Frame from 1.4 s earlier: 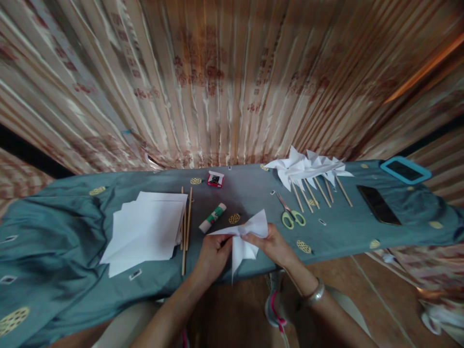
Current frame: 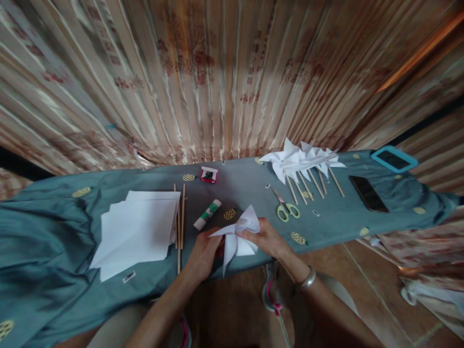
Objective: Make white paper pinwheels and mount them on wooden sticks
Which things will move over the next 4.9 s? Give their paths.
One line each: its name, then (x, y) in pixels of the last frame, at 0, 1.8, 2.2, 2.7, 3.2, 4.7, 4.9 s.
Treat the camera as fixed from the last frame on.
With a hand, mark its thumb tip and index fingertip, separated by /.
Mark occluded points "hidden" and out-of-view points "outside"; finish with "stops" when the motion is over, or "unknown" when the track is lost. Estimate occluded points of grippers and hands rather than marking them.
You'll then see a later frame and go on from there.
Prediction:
white paper pinwheel on a wooden stick: (236, 233) (243, 244) (243, 252) (242, 255) (240, 239) (249, 237) (251, 236)
right hand: (236, 233)/(241, 237) (247, 236)/(236, 233) (248, 244)/(237, 236) (248, 246)/(237, 239) (255, 237)/(252, 215) (272, 217)/(271, 218) (278, 216)/(277, 220)

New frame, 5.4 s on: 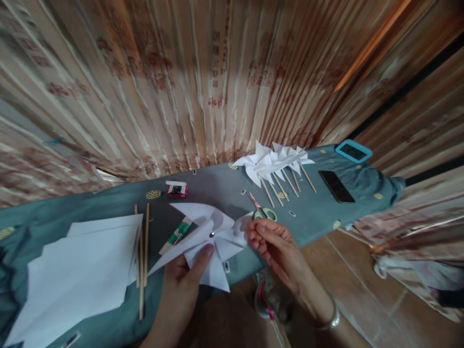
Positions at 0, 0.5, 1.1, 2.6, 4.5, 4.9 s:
white paper pinwheel on a wooden stick: (212, 236) (197, 221) (222, 188) (242, 167) stops
square white paper sheet: (88, 271) (88, 271) (88, 271) (88, 271) (104, 264) (110, 256)
left hand: (211, 246)/(212, 241) (196, 231)/(197, 227) (209, 236)/(210, 225) (207, 273)/(204, 250) outside/(14, 291) (31, 312)/(23, 272)
right hand: (256, 226)/(251, 228) (215, 289)/(214, 290) (226, 252)/(231, 258) (260, 193)/(262, 195) (121, 293)/(126, 298) (134, 254)/(135, 254)

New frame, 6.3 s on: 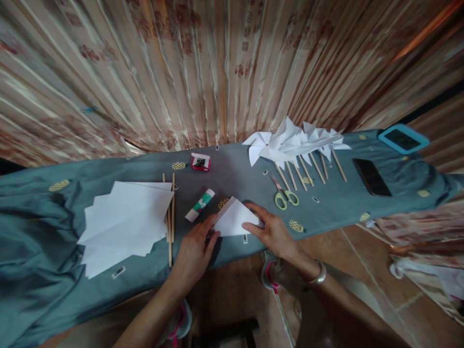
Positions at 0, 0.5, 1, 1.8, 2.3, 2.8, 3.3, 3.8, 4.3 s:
left hand: (216, 232)/(217, 217) (235, 254)/(240, 233) (236, 260)/(237, 234) (234, 255)/(229, 224) (235, 251)/(225, 218) (238, 257)/(231, 224) (242, 270)/(236, 235) (227, 267)/(226, 237) (226, 263)/(228, 235)
right hand: (244, 224)/(244, 205) (244, 220)/(242, 202) (242, 220)/(237, 206) (238, 224)/(231, 209) (237, 224)/(231, 210) (237, 223)/(231, 209) (236, 223)/(232, 210) (226, 227)/(231, 209) (273, 224)/(271, 205)

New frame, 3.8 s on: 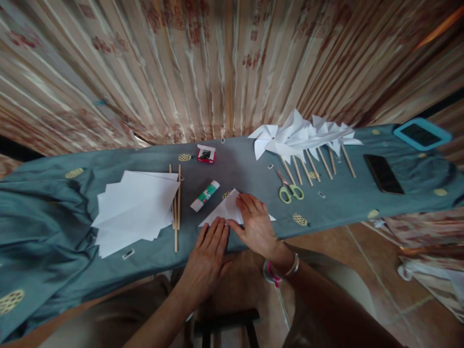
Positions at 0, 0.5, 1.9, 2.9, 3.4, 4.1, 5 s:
square white paper sheet: (231, 209) (236, 210) (253, 225) (254, 221) (253, 217) (255, 220) (256, 221)
left hand: (229, 255)/(229, 227) (228, 251)/(231, 225) (237, 245)/(246, 222) (248, 230)/(239, 198) (239, 219)/(238, 198) (239, 218)/(238, 196) (246, 223)/(239, 194)
right hand: (229, 217)/(235, 200) (275, 216)/(275, 197) (279, 232)/(267, 214) (271, 204)/(265, 191) (267, 250)/(248, 232) (278, 228)/(272, 221) (273, 211)/(270, 209)

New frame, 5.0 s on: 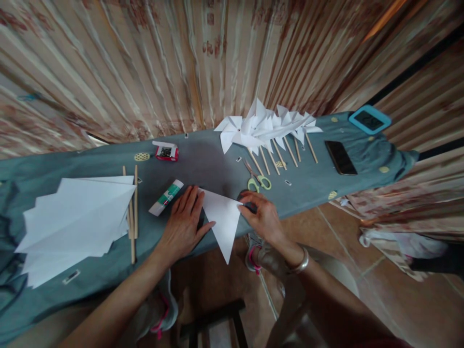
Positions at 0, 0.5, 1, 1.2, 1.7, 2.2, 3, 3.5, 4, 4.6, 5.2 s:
square white paper sheet: (223, 218) (217, 214) (211, 217) (212, 213) (212, 221) (209, 224) (198, 211) (199, 208) stops
green and white glue stick: (166, 197) (157, 195) (148, 192) stops
left hand: (214, 222)/(204, 193) (200, 212)/(188, 185) (197, 211)/(204, 198) (186, 214)/(193, 214) (189, 242)/(201, 223) (182, 243)/(197, 229) (183, 231)/(183, 213) (212, 253)/(210, 225) (212, 250)/(211, 222) stops
right hand: (239, 206)/(237, 205) (230, 201)/(234, 194) (211, 201)/(218, 193) (219, 193)/(223, 191) (229, 210)/(217, 199) (231, 239)/(210, 233) (214, 206)/(214, 208) (211, 201)/(212, 202) stops

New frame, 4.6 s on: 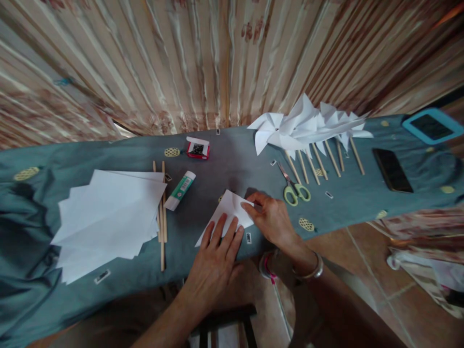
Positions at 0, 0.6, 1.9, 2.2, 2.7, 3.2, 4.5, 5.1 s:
left hand: (243, 262)/(243, 229) (242, 261)/(242, 228) (242, 259)/(239, 229) (240, 258)/(238, 229) (240, 258)/(243, 229) (208, 264)/(217, 236) (232, 255)/(241, 230) (224, 235)/(216, 205)
right hand: (245, 204)/(245, 205) (245, 203)/(245, 205) (242, 223)/(242, 204) (251, 219)/(253, 199) (261, 232)/(245, 220) (253, 240)/(240, 229) (236, 216)/(224, 201) (245, 204)/(241, 190)

